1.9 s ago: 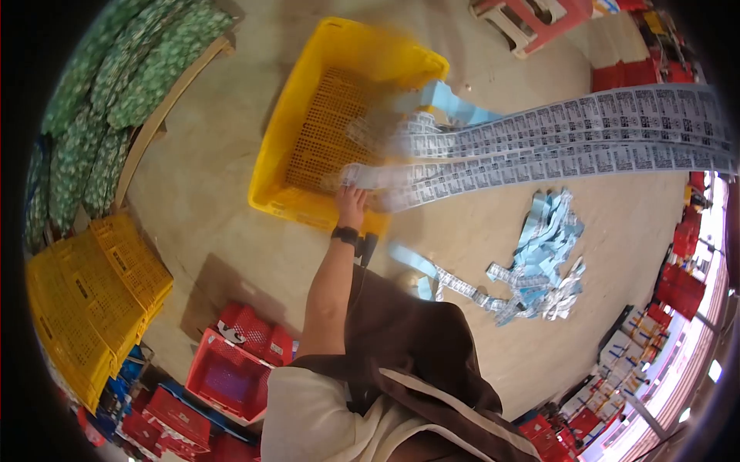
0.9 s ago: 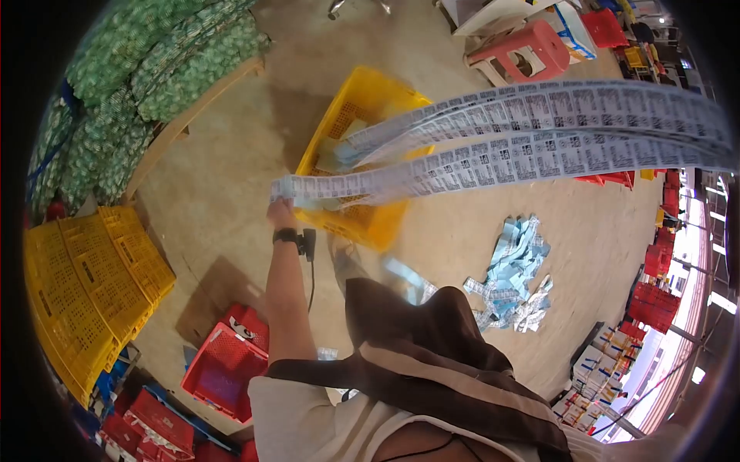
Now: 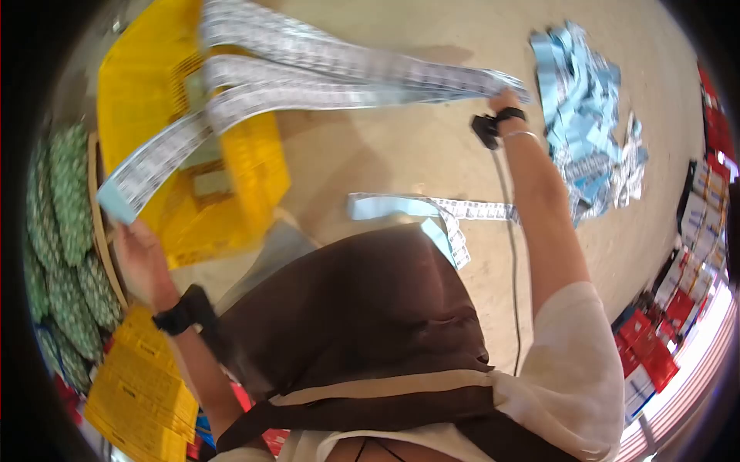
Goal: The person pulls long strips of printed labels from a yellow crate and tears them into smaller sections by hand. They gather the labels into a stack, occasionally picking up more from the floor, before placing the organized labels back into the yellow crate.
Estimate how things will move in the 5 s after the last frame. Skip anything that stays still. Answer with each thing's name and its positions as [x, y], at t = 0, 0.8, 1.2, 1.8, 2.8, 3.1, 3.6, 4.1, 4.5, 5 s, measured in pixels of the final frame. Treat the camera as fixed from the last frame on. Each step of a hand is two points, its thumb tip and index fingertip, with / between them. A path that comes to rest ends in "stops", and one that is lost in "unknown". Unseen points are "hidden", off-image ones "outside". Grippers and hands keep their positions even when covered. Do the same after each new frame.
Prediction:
bundle of printed label strips: [335, 75] [353, 76] [378, 88] [333, 116] [251, 185] [219, 211] stops
long blue-backed label strip: [451, 210] [440, 216] [482, 216] [472, 120] [401, 209] [377, 253] [275, 268] [278, 302] stops
single printed label: hidden hidden hidden hidden hidden hidden hidden [288, 249] [256, 236] [257, 238]
left hand: [117, 232]/[118, 208] [118, 205]/[121, 172] [144, 224]/[147, 188] [164, 220]/[165, 196] [187, 232]/[177, 200] [250, 239]/[252, 217] [249, 232]/[256, 230] [230, 251]/[242, 230] [247, 241]/[243, 233] [247, 241]/[243, 235]
right hand: [489, 94]/[497, 93] [457, 268]/[469, 253] [502, 225]/[498, 219] [420, 107]/[423, 98] [311, 219]/[289, 199] [268, 245]/[245, 228] [270, 242]/[266, 242] [273, 235]/[271, 226] [277, 225]/[269, 219] [289, 231]/[277, 230]

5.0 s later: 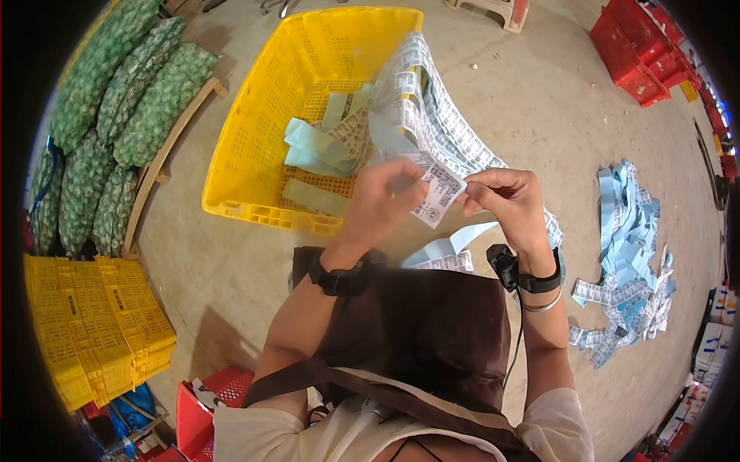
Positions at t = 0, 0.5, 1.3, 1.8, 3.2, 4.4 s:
bundle of printed label strips: [451, 127] [451, 127] [453, 142] [442, 118] [434, 108] [435, 106]
single printed label: [437, 192] [441, 176] [405, 145] [405, 144] [396, 138] [373, 138]
left hand: [426, 188]/[419, 186] [439, 184]/[430, 173] [377, 139]/[385, 141] [390, 146]/[389, 146] [379, 144]/[367, 111] [383, 137]/[361, 110]
right hand: [476, 196]/[465, 190] [458, 189]/[453, 189] [567, 230]/[577, 233] [402, 169]/[415, 157] [423, 142]/[419, 138] [393, 144]/[407, 143]

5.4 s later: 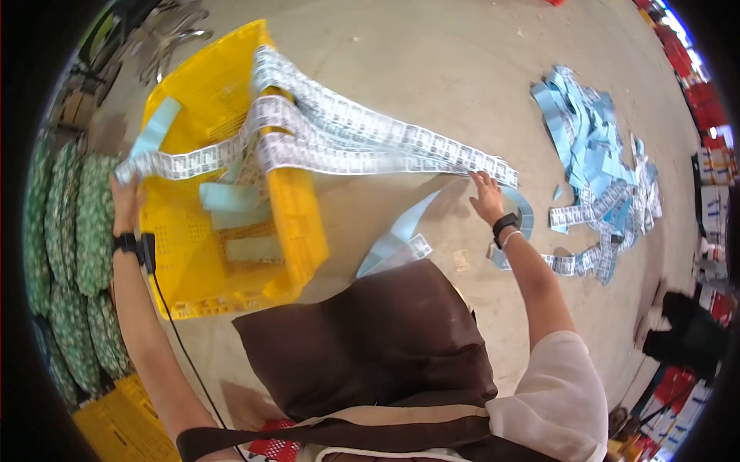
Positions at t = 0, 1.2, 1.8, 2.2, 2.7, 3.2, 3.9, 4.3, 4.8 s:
bundle of printed label strips: [347, 136] [383, 134] [383, 134] [316, 176] [326, 167] [307, 170] [338, 178] [309, 209] [274, 291]
long blue-backed label strip: [405, 229] [571, 295] [557, 259] [556, 261] [563, 289] [576, 305] [636, 456] outside [655, 428]
left hand: [136, 172]/[122, 168] [254, 273]/[249, 222] [278, 244]/[259, 237] [262, 169]/[243, 163] [246, 120]/[253, 115] [221, 148]/[202, 124] [226, 116]/[229, 103] [175, 164]/[171, 147] [154, 216]/[150, 200]
right hand: [473, 197]/[474, 173] [627, 279]/[623, 283] [592, 238]/[591, 240] [580, 274]/[580, 277] [582, 328]/[580, 329] [622, 364]/[620, 359] unknown

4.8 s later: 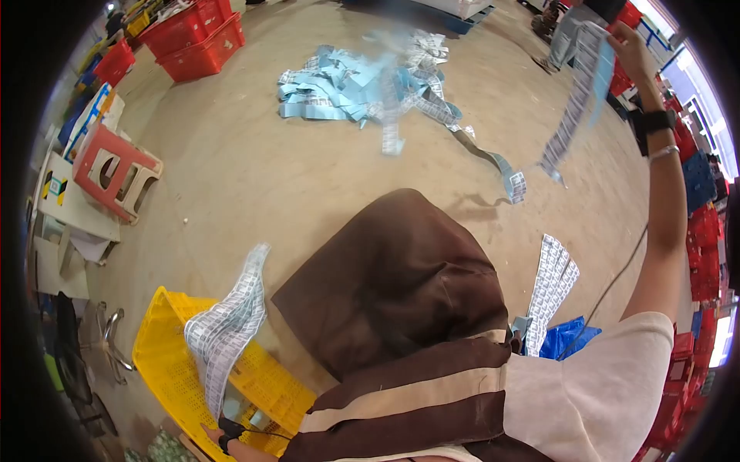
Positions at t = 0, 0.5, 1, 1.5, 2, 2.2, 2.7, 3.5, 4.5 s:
long blue-backed label strip: [580, 92] [446, 97] [331, 145] [247, 147] [256, 150] [268, 152] [314, 171] [308, 167] [278, 165]
left hand: [215, 426]/[203, 422] [197, 268]/[199, 254] [289, 128]/[301, 113] [150, 132]/[149, 124] [163, 113]/[147, 105] [192, 105]/[171, 97] [327, 165]/[291, 121] [310, 169]/[329, 170] [232, 154]/[277, 141]
right hand: [607, 35]/[609, 32] [406, 12]/[414, 4] [346, 172]/[340, 128] [386, 185]/[376, 165] [416, 210]/[402, 200] [417, 208]/[406, 197] [313, 105]/[308, 129] [287, 108]/[297, 136] [284, 171]/[296, 192]

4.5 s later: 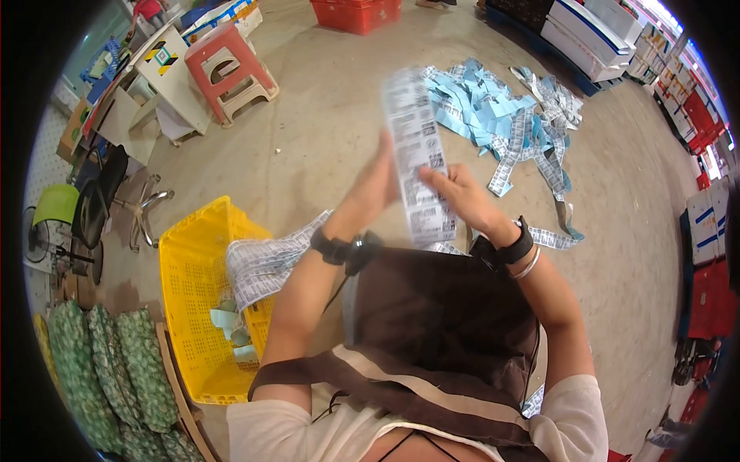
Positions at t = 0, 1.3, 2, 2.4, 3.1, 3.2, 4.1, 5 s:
long blue-backed label strip: [419, 162] [431, 191] [417, 100] [375, 90] [399, 121] [434, 151] [409, 80] [328, 93]
left hand: [385, 128]/[426, 138] [394, 166]/[385, 167] [382, 20]/[380, 15] outside [348, 117]/[349, 84] [393, 158]/[406, 136] outside/[386, 2] [181, 31]/[192, 23]
right hand: [422, 171]/[421, 194] [424, 161]/[428, 183] [414, 104]/[406, 70] [377, 132]/[370, 123] [421, 141]/[416, 107] [425, 129]/[417, 116] [401, 48]/[406, 29] [430, 163]/[427, 119]

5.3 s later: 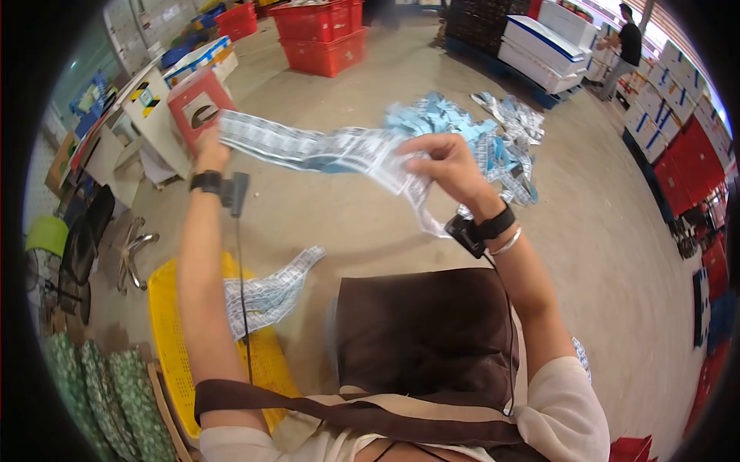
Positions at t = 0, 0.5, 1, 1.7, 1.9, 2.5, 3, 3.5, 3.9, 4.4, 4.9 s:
long blue-backed label strip: [324, 150] [383, 181] [370, 134] [270, 102] [281, 127] [340, 153] [358, 176] [412, 215] [412, 178] [461, 102] outside
short label strip section: hidden hidden hidden hidden hidden hidden hidden hidden [483, 193] [517, 140] outside
left hand: [216, 118]/[219, 116] [358, 130]/[365, 111] [347, 79]/[366, 78] [131, 13]/[152, 1] [138, 48]/[151, 50] [200, 59]/[194, 72] [267, 77]/[232, 64] [425, 188]/[417, 186] [427, 150]/[422, 152] [456, 74]/[446, 74] outside
right hand: [405, 169]/[397, 154] [399, 118]/[389, 105] [352, 55]/[355, 52] [350, 165]/[343, 153] [368, 173]/[361, 161] [429, 187]/[411, 184] [440, 189]/[432, 180] [443, 194]/[448, 201] [485, 153]/[482, 157] [529, 102]/[526, 107] outside

